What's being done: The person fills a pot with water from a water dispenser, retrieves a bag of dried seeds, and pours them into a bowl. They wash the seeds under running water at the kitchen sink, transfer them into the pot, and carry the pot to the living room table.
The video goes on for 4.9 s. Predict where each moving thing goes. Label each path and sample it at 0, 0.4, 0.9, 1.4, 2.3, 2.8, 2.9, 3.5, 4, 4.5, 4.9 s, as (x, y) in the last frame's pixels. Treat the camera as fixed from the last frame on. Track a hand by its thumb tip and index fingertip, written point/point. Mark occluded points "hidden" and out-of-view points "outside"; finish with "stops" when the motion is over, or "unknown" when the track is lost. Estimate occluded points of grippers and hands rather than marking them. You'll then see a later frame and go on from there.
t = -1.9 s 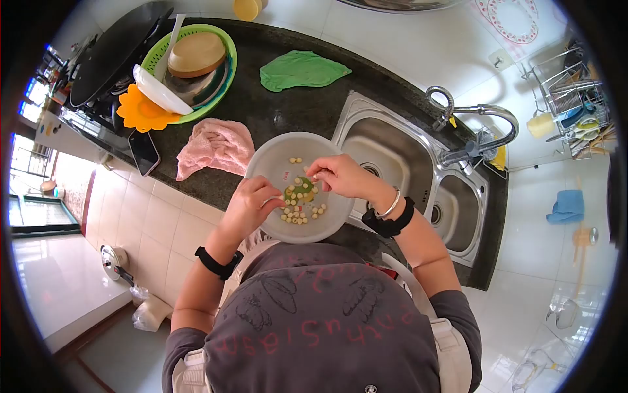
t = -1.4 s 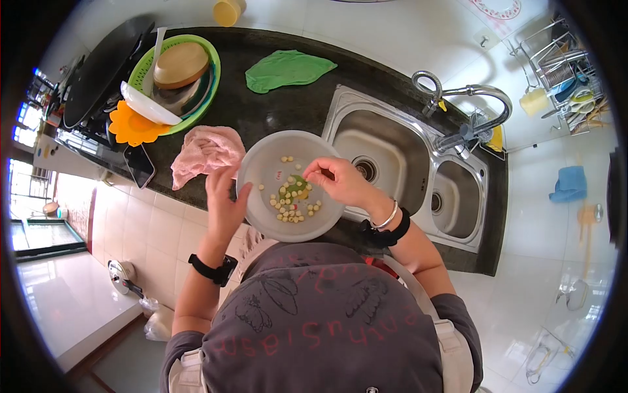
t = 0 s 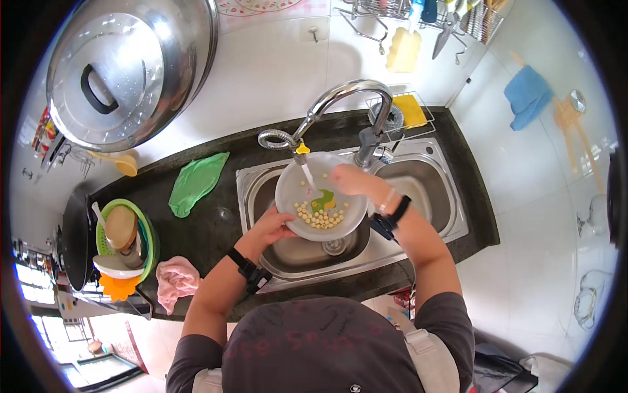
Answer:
white plastic bowl: (321, 196) (310, 192) (309, 188) (312, 185) (311, 185) (311, 203) (312, 207) (285, 215) (283, 217) (286, 218) (281, 215)
handful of pale dried seeds: (320, 215) (310, 209) (305, 208) (317, 210) (312, 202) (314, 219) (316, 223) (295, 236) (291, 241) (295, 213) (293, 232)
left hand: (294, 217)/(295, 206) (285, 214)/(285, 199) (282, 209)/(280, 195) (285, 209)/(285, 195) (285, 211)/(284, 196) (282, 225)/(284, 210) (281, 230)/(283, 215) (258, 244)/(257, 227) (256, 247)/(255, 230) (257, 246)/(257, 229) (253, 246)/(251, 227)
right hand: (334, 178)/(341, 180) (306, 220)/(305, 214) (308, 205)/(308, 204) (311, 201)/(314, 191) (324, 169)/(330, 171) (346, 178)/(352, 175) (308, 199)/(314, 192) (292, 231)/(290, 221) (281, 242)/(283, 238) (281, 246)/(276, 239) (293, 233)/(290, 223)

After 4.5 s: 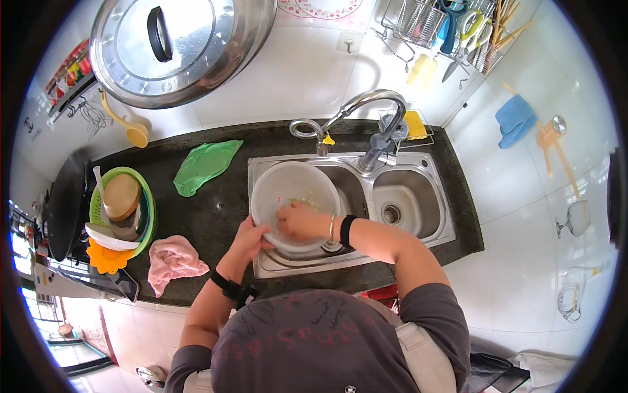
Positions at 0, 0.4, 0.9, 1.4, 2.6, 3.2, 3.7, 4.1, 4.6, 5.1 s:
white plastic bowl: (295, 206) (291, 203) (293, 204) (296, 202) (291, 204) (298, 202) (315, 199) (336, 201) (331, 197) (303, 200)
handful of pale dried seeds: (303, 204) (297, 223) (295, 208) (298, 227) (290, 220) (280, 219) hidden hidden hidden hidden
left hand: (269, 228)/(269, 213) (266, 226)/(264, 209) (266, 226)/(266, 209) (269, 227)/(268, 209) (268, 228)/(265, 211) (269, 225)/(264, 199) (277, 224)/(280, 188) (302, 227)/(317, 196) (302, 221)/(320, 190) (297, 222)/(312, 198)
right hand: (290, 231)/(285, 224) (301, 221)/(299, 212) (293, 228)/(286, 220) (286, 214)/(286, 208) (284, 230)/(288, 223) (278, 223)/(279, 221) (280, 210)/(281, 207) (282, 195)/(282, 192) (283, 195)/(277, 194) (272, 207)/(265, 204)

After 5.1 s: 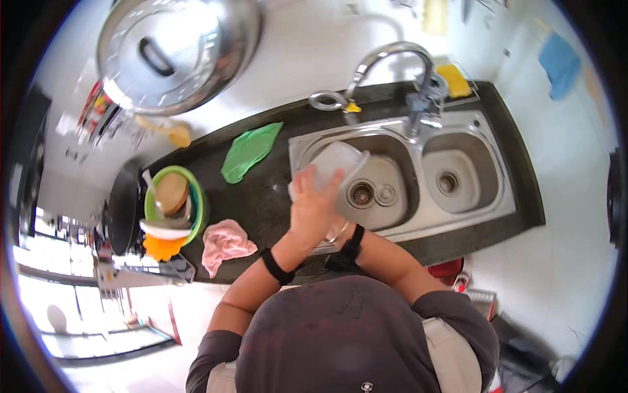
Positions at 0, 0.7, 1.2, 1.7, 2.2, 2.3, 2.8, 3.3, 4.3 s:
white plastic bowl: (329, 174) (313, 157) (229, 169) (239, 173) (239, 173) (239, 173) (239, 173) hidden hidden
handful of pale dried seeds: hidden (317, 181) (363, 176) (390, 189) (397, 187) (397, 198) (428, 365) outside hidden
pink cloth: (226, 244) (226, 244) (226, 244) (269, 223) (322, 239) (331, 226) (400, 355) outside hidden
left hand: (328, 198)/(338, 171) (311, 190)/(306, 163) (222, 192)/(223, 190) (279, 236)/(272, 216) (321, 231)/(325, 230) (323, 207)/(341, 217) (431, 344)/(439, 352) outside unknown
right hand: (306, 185)/(298, 182) (319, 166)/(308, 163) (373, 159)/(368, 158) (399, 172)/(395, 172) (406, 171)/(404, 171) (406, 181)/(403, 182) (445, 363)/(441, 364) outside unknown

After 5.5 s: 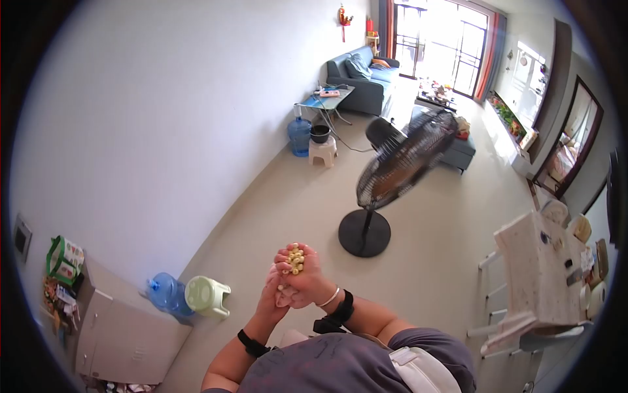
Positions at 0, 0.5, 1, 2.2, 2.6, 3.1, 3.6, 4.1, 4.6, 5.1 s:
handful of pale dried seeds: (295, 259) (290, 142) (316, 106) (322, 137) (322, 137) (322, 137) (322, 137) (322, 137) (323, 137) (320, 128)
pink cloth: (286, 292) (272, 156) (281, 104) (291, 97) (289, 95) (288, 99) (296, 102) (306, 113) (297, 119) (290, 119)
left hand: (280, 274)/(288, 265) (267, 148)/(274, 151) (278, 100)/(282, 104) (290, 94)/(291, 99) (288, 92)/(288, 97) (286, 96)/(285, 101) (293, 105)/(294, 107) (305, 111)/(306, 114) (296, 119)/(295, 120) (288, 118)/(289, 119)
right hand: (296, 246)/(297, 251) (290, 128)/(288, 129) (316, 98)/(315, 97) (321, 118)/(321, 119) (297, 100)/(302, 99) (298, 101)/(301, 103) (297, 99)/(299, 99) (314, 117)/(314, 120) (325, 136)/(328, 138) (320, 126)/(319, 128)

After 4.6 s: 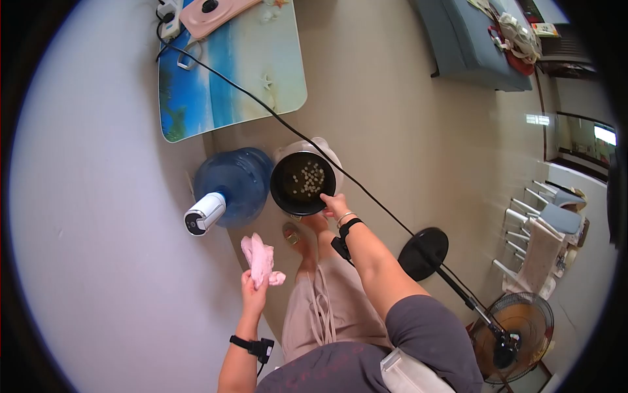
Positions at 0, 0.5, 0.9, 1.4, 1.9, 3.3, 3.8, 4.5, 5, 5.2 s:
handful of pale dried seeds: (310, 179) (318, 206) (378, 332) (429, 382) (433, 389) (454, 392) (486, 369) (523, 334) (546, 299) (553, 284)
pink cloth: (260, 261) (255, 288) (293, 360) outside outside (437, 390) (475, 387) (515, 343) (546, 310) (553, 291)
black inner pot: (302, 183) (312, 209) (373, 333) (426, 387) (434, 391) (457, 392) (489, 369) (525, 334) (548, 299) (555, 284)
left hand: (266, 277)/(262, 270) (256, 299)/(254, 289) (290, 357)/(299, 340) outside outside outside/(456, 392) unknown
right hand: (330, 194)/(335, 190) (333, 229)/(329, 228) (391, 358)/(386, 361) outside outside (440, 391)/(440, 389) (474, 389)/(477, 386) (508, 346)/(515, 345) (551, 308)/(553, 302) (559, 285)/(560, 282)

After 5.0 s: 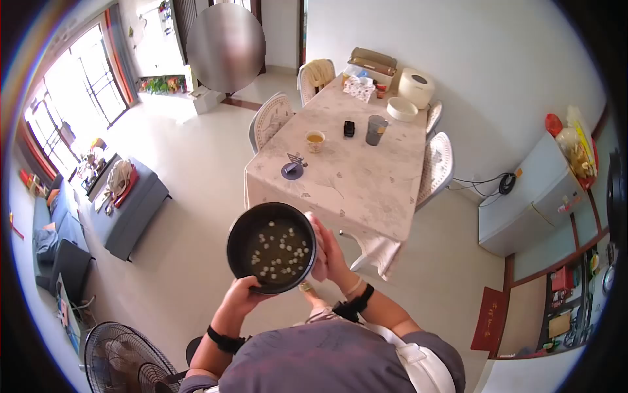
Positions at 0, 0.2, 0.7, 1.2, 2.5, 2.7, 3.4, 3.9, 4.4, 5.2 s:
handful of pale dried seeds: (280, 253) (244, 220) (169, 196) (128, 196) (61, 264) (55, 262) (46, 245) (46, 219) (49, 200) (55, 179)
pink cloth: (318, 253) (282, 218) (201, 202) (173, 187) (79, 221) (69, 228) (62, 221) (65, 197) (72, 180) (84, 176)
black inner pot: (272, 248) (236, 218) (166, 195) (126, 196) (59, 266) (53, 264) (45, 246) (44, 220) (47, 201) (54, 180)
left hand: (258, 283)/(268, 270) (226, 252)/(234, 240) (159, 218)/(164, 211) (123, 213)/(125, 209) (61, 270)/(64, 271) (54, 267)/(57, 268) (45, 252)/(47, 251) (44, 225)/(45, 225) (45, 207)/(47, 206) (50, 182)/(52, 183)
right hand: (329, 227)/(315, 216) (281, 189)/(261, 194) (192, 192)/(186, 196) (172, 172)/(171, 183) (76, 221)/(78, 221) (67, 227)/(68, 228) (61, 215)/(61, 219) (65, 195)/(65, 195) (72, 178)/(74, 176) (80, 179)/(83, 178)

